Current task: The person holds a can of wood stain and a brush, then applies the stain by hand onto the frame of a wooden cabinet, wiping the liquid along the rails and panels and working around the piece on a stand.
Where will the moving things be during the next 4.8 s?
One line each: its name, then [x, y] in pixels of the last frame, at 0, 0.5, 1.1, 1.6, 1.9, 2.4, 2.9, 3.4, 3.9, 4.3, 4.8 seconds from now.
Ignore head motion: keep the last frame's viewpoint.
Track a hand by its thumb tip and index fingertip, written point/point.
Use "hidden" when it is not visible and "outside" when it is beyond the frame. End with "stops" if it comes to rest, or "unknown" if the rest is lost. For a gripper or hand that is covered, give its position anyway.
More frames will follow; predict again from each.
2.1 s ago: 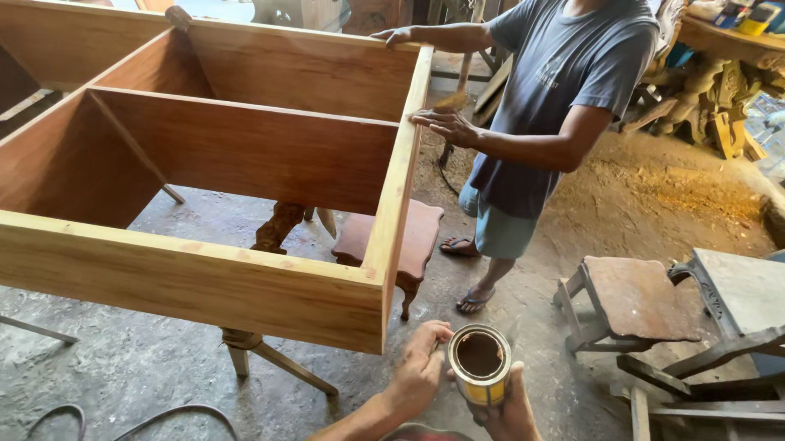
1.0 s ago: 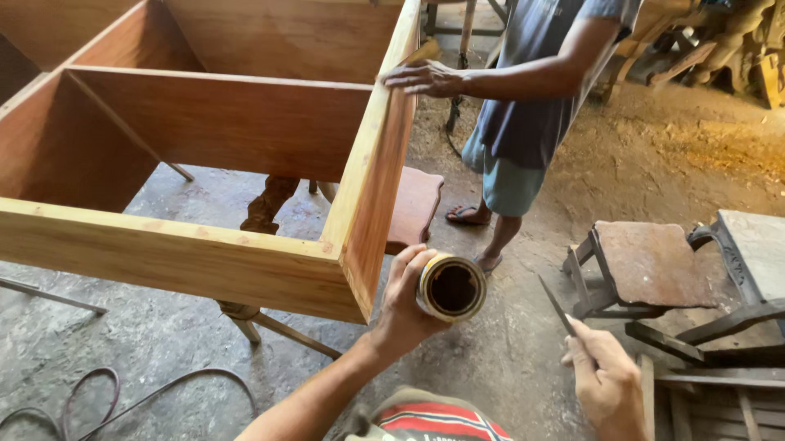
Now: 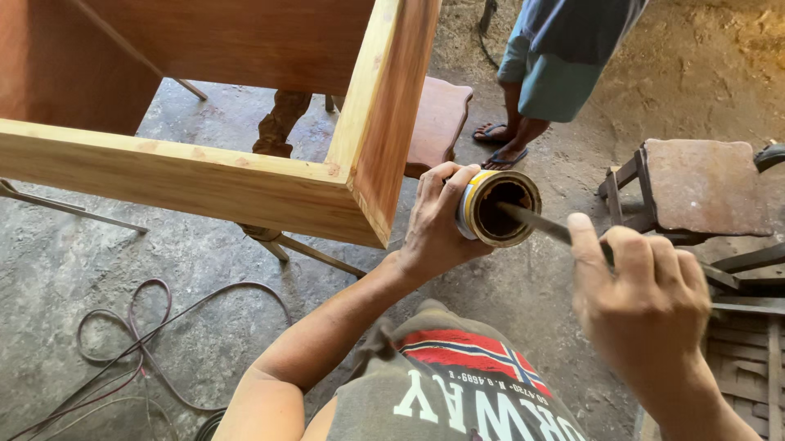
small open yellow-labelled tin can: [498, 207] [511, 222] [499, 224] [493, 226] [487, 228] [483, 221] [478, 224] [479, 228] [474, 228] [487, 235] [561, 214]
narrow putty knife with dark handle: [564, 234] hidden hidden hidden hidden hidden hidden hidden hidden hidden [610, 234]
left hand: [496, 237]/[475, 166] [495, 251]/[490, 185] [489, 255]/[486, 188] [484, 256]/[478, 193] [479, 257]/[474, 193] [472, 253]/[468, 189] [469, 254]/[464, 192] [467, 257]/[467, 198] [463, 256]/[463, 199] [474, 261]/[479, 206] [552, 245]/[551, 186]
right hand: [594, 252]/[580, 220] [555, 248]/[547, 214] [529, 241]/[524, 215] [515, 249]/[510, 226] [510, 255]/[502, 229] [513, 244]/[504, 222] [504, 247]/[492, 225] [508, 251]/[496, 225] [504, 251]/[490, 227] [511, 256]/[503, 247] [624, 246]/[627, 235]

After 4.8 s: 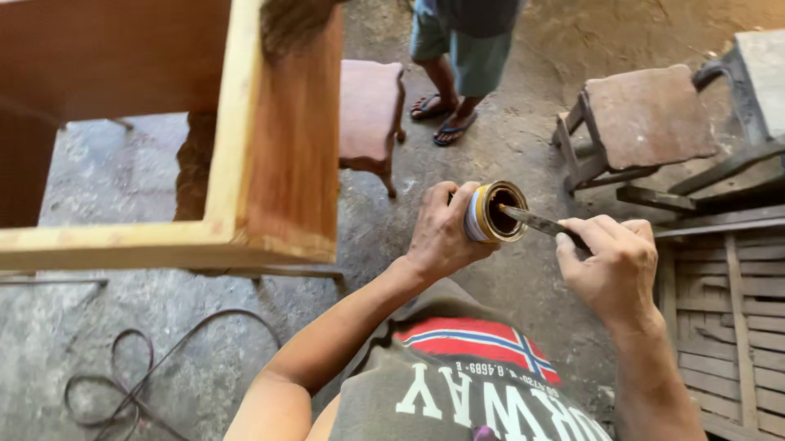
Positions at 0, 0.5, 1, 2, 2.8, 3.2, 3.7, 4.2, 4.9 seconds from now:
small open yellow-labelled tin can: [495, 212] [561, 124] [624, 2] outside outside outside outside outside outside
narrow putty knife with dark handle: [546, 227] [603, 127] [663, 4] outside outside outside outside outside outside
left hand: [494, 244]/[479, 185] [556, 150]/[554, 101] [619, 30]/outside outside outside outside outside outside outside
right hand: [561, 237]/[563, 226] [624, 137]/[625, 126] [670, 15]/[675, 0] outside outside outside outside outside outside

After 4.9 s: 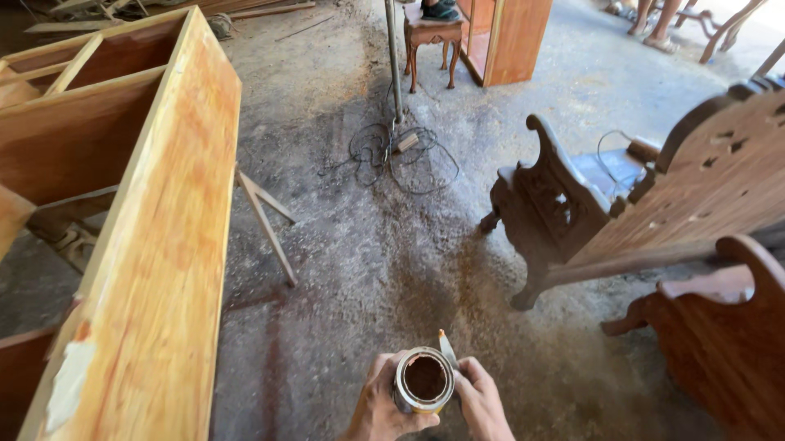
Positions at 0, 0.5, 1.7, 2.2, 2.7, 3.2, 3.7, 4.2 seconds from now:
small open yellow-labelled tin can: [423, 381] [426, 266] [421, 202] [425, 195] [422, 195] [415, 197] [389, 215] [440, 287]
narrow putty knife with dark handle: [450, 355] [468, 270] [464, 206] [470, 193] [470, 191] [467, 199] [467, 220] [530, 298]
left hand: [436, 419]/[417, 355] [439, 287]/[419, 245] [432, 218]/[412, 182] [437, 215]/[416, 179] [432, 213]/[414, 180] [426, 215]/[407, 179] [404, 226]/[377, 199] [456, 311]/[430, 264]
right hand: [451, 372]/[450, 374] [468, 283]/[466, 284] [465, 219]/[466, 220] [468, 203]/[466, 206] [469, 203]/[467, 206] [464, 211]/[463, 211] [469, 233]/[467, 234] [526, 310]/[521, 310]

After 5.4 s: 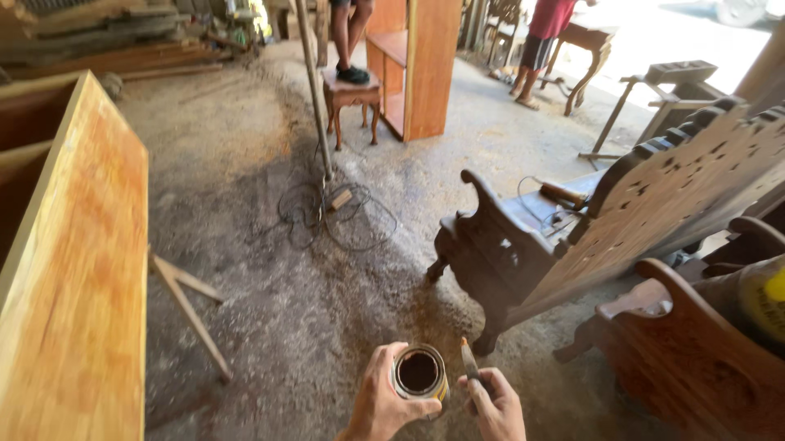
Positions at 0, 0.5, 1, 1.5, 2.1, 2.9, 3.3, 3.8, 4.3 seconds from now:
small open yellow-labelled tin can: [420, 375] [494, 367] [519, 394] [522, 376] [515, 378] [509, 365] [515, 378] [519, 379] [528, 372]
narrow putty knife with dark handle: [471, 365] [515, 370] [528, 387] [537, 372] [526, 377] [525, 358] [529, 373] [534, 373] [541, 368]
left hand: [437, 404]/[407, 345] [517, 403]/[479, 334] [530, 435]/[506, 359] [543, 415]/[506, 343] [531, 416]/[502, 347] [523, 395]/[496, 331] [531, 416]/[503, 343] [537, 416]/[503, 346] [545, 411]/[516, 338]
right hand: [471, 381]/[468, 381] [513, 373]/[508, 376] [524, 398]/[519, 401] [533, 386]/[529, 387] [523, 389]/[519, 393] [519, 371]/[517, 371] [525, 385]/[521, 388] [530, 386]/[526, 389] [537, 381]/[533, 384]

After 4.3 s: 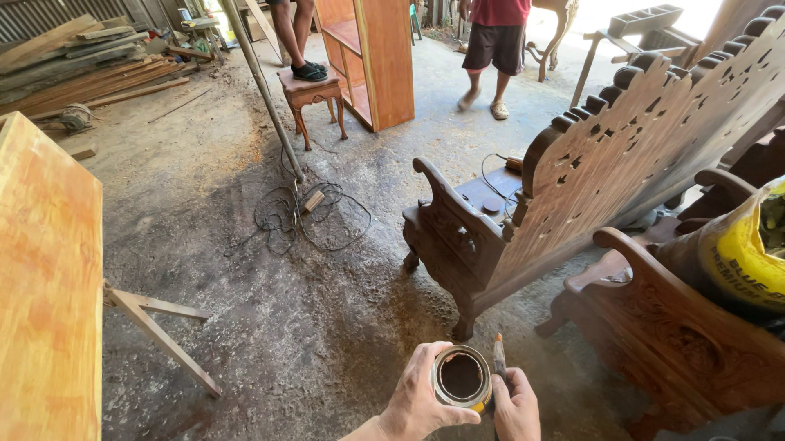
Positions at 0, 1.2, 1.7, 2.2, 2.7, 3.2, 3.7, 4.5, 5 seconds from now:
small open yellow-labelled tin can: [461, 379] [439, 381] [436, 387] [437, 375] [438, 376] [425, 382] [348, 374] [284, 370] [332, 352]
narrow putty knife with dark handle: [499, 363] [476, 357] [474, 360] [477, 347] [479, 346] [466, 355] [435, 353] [351, 332] [401, 328]
left hand: [478, 420]/[450, 343] [458, 420]/[423, 347] [457, 423]/[420, 350] [457, 410]/[420, 339] [459, 408]/[424, 339] [447, 419]/[411, 351] [371, 399]/[332, 348] [311, 384]/[262, 351] [357, 368]/[315, 332]
right hand: [495, 376]/[492, 380] [473, 373]/[469, 375] [471, 374]/[468, 377] [474, 365]/[472, 367] [477, 364]/[474, 367] [464, 372]/[462, 374] [436, 369]/[434, 372] [352, 347]/[352, 352] [401, 342]/[399, 347]

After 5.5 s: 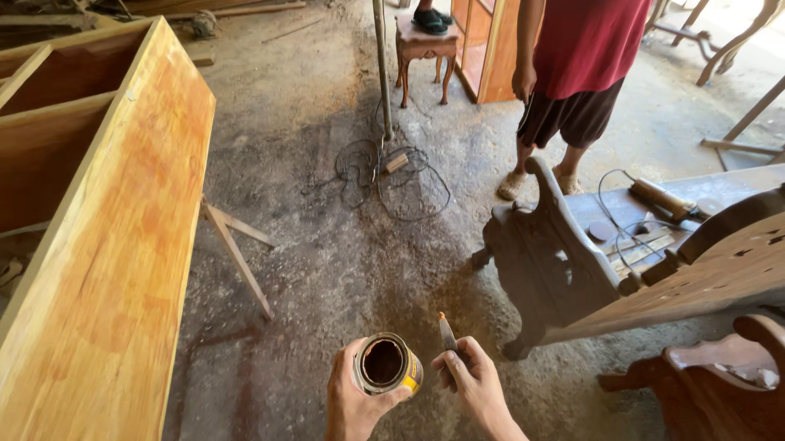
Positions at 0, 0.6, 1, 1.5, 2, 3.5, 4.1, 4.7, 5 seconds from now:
small open yellow-labelled tin can: [388, 366] [386, 374] [369, 388] [323, 407] outside outside hidden hidden hidden
narrow putty knife with dark handle: [449, 339] [461, 349] [502, 353] [468, 371] [301, 316] hidden hidden hidden hidden
left hand: [408, 387]/[368, 340] [407, 391]/[370, 345] [387, 412]/[368, 356] [339, 432]/[300, 381] outside outside unknown
right hand: [448, 353]/[447, 357] [463, 364]/[463, 366] [516, 356]/[504, 357] [462, 382]/[454, 385] [303, 330]/[301, 330] unknown

